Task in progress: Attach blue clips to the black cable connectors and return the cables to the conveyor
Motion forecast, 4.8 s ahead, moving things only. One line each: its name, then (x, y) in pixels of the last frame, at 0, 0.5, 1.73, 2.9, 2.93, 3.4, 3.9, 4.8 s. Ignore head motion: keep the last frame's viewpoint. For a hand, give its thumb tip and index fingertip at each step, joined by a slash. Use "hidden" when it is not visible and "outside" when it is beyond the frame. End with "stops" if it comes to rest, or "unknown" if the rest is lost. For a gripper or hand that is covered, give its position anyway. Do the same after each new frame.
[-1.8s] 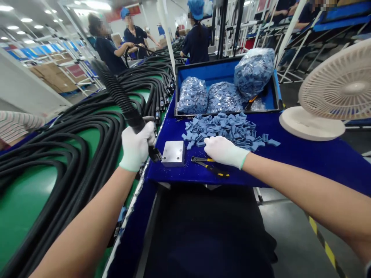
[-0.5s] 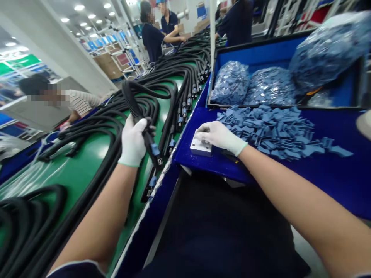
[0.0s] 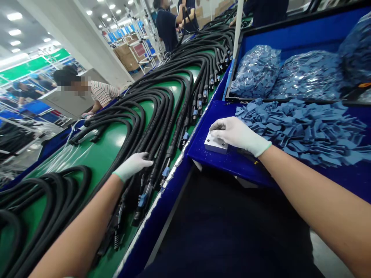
black corrugated cable with connector: hidden (149, 120) (179, 118) (182, 117) (182, 117) (187, 123) (187, 128) (197, 90)
yellow-handled pliers: (253, 161) (253, 161) (231, 143) (250, 143) (276, 161) stops
left hand: (152, 160)/(149, 154) (163, 135)/(159, 127) (220, 134)/(224, 133) (241, 123)/(237, 118) (239, 122)/(237, 116) (245, 150)/(255, 145) (246, 154)/(248, 116) unknown
right hand: (214, 135)/(210, 134) (181, 182)/(175, 163) (244, 158)/(231, 156) (258, 160)/(249, 152) (261, 161)/(253, 148) (252, 164)/(255, 145) (252, 169)/(254, 150) (234, 123)/(232, 114)

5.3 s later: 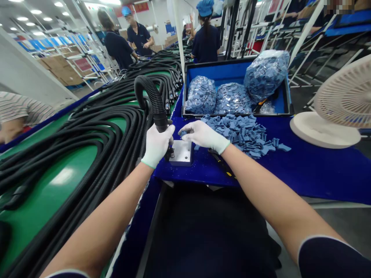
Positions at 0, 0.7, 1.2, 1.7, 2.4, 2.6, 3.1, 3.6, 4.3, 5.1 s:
black corrugated cable with connector: (155, 99) (123, 112) (121, 187) hidden hidden hidden hidden hidden hidden hidden
black corrugated cable with connector: hidden hidden hidden (61, 169) (132, 170) (136, 163) (139, 154) (140, 156) (146, 153) (148, 147)
yellow-handled pliers: (221, 164) (221, 164) (221, 164) (221, 164) (222, 156) (218, 157) (203, 162) (202, 165) (205, 166) (242, 160)
small blue clip: (183, 133) (146, 156) (118, 215) (118, 215) hidden hidden hidden hidden hidden hidden
left hand: (174, 126)/(172, 124) (141, 129)/(142, 131) (109, 227)/(109, 220) (73, 171)/(79, 174) (176, 174)/(176, 167) (183, 163)/(180, 156) (187, 154)/(186, 150) (186, 160)/(185, 155) (203, 151)/(200, 140) (208, 165)/(212, 156)
right hand: (184, 137)/(180, 136) (170, 153)/(174, 151) (175, 153)/(173, 151) (133, 244)/(121, 202) (225, 169)/(230, 169) (225, 167)/(227, 167) (199, 183)/(190, 173) (201, 183)/(194, 177) (203, 172)/(204, 171) (211, 179)/(210, 165)

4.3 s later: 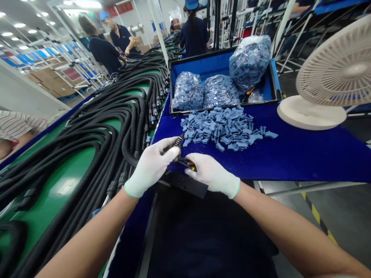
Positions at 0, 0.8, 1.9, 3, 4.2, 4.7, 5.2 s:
black corrugated cable with connector: (128, 156) (128, 151) (131, 157) (103, 113) (119, 111) (102, 201) (102, 201)
yellow-handled pliers: (187, 163) (214, 152) stops
small blue clip: hidden hidden hidden hidden (140, 153) (87, 259) (87, 259)
left hand: (180, 148)/(180, 138) (187, 161)/(192, 152) (190, 174)/(195, 168) (140, 122)/(139, 120) (138, 129)/(138, 128) (89, 234)/(90, 221) (55, 218)/(60, 207)
right hand: (187, 169)/(189, 168) (191, 175)/(191, 161) (194, 178)/(190, 158) (184, 144)/(184, 144) (154, 153)/(162, 152) (161, 155)/(162, 154) (146, 180)/(140, 177)

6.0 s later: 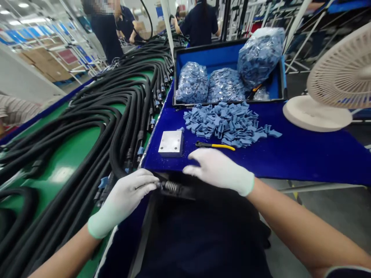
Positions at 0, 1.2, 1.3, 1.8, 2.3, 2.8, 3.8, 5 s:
black corrugated cable with connector: (116, 166) (119, 138) (120, 138) (120, 138) (121, 139) (124, 136) (131, 153) (129, 157)
yellow-handled pliers: (214, 147) (180, 151) (180, 151) (186, 152) (184, 152) (209, 149) stops
left hand: (156, 183)/(160, 182) (167, 145)/(169, 142) (168, 145)/(170, 141) (172, 137)/(177, 132) (177, 137)/(176, 131) (178, 137)/(179, 128) (186, 165)/(197, 159) (190, 173)/(193, 164)
right hand: (187, 169)/(194, 165) (180, 166)/(174, 162) (183, 164)/(178, 160) (190, 159)/(186, 151) (189, 157)/(189, 155) (191, 172)/(190, 153) (192, 177)/(187, 151) (196, 183)/(189, 159)

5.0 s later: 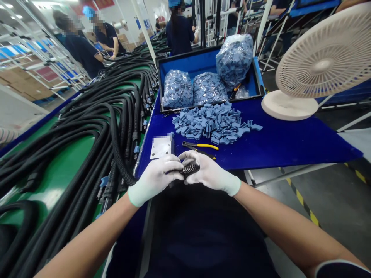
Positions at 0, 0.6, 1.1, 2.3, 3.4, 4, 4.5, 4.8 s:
black corrugated cable with connector: (122, 168) (117, 161) (91, 111) (119, 105) (96, 195) hidden hidden hidden
black corrugated cable with connector: hidden hidden hidden hidden (19, 212) (58, 164) (83, 164) (108, 175)
small blue clip: hidden hidden hidden (140, 146) (92, 253) (92, 253) (92, 253) hidden
left hand: (182, 175)/(184, 167) (155, 170)/(164, 170) (130, 125)/(128, 125) (145, 127)/(144, 124) (35, 223)/(49, 211) (98, 171)/(92, 166) (121, 179)/(116, 166) (148, 184)/(153, 176)
right hand: (188, 183)/(180, 162) (180, 191)/(177, 170) (188, 140)/(186, 138) (146, 149)/(155, 151) (140, 172)/(136, 172) (133, 188)/(131, 190) (144, 185)/(156, 191) (172, 169)/(183, 172)

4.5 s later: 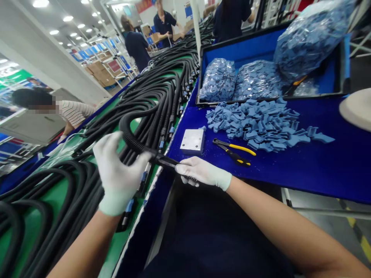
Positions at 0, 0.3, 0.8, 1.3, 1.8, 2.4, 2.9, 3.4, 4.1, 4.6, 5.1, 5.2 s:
black corrugated cable with connector: (130, 139) (146, 153) (147, 139) (147, 134) (149, 137) (154, 134) (152, 130) (156, 139) (149, 134) (149, 88) (165, 90) (162, 89)
yellow-handled pliers: (234, 151) (234, 151) (214, 150) (200, 149) (205, 154) (203, 152) (232, 152) stops
small blue clip: hidden hidden hidden hidden hidden hidden hidden hidden hidden hidden (219, 126) (204, 128)
left hand: (155, 159)/(153, 146) (175, 170)/(181, 163) (182, 145)/(182, 140) (185, 144)/(186, 138) (194, 133)/(195, 129) (199, 132)/(199, 126) (202, 128)/(198, 115) (207, 155)/(218, 153) (182, 145)/(189, 148) (177, 106)/(175, 105) (183, 112)/(181, 111) (182, 113)/(181, 110)
right hand: (173, 170)/(182, 178) (201, 162)/(210, 167) (221, 158)/(213, 157) (204, 165)/(194, 161) (201, 165)/(203, 159) (203, 157)/(205, 158) (222, 158)/(218, 140) (211, 164)/(208, 140) (204, 172)/(206, 157) (242, 126)/(241, 122) (215, 130)/(219, 129) (198, 132)/(202, 132)

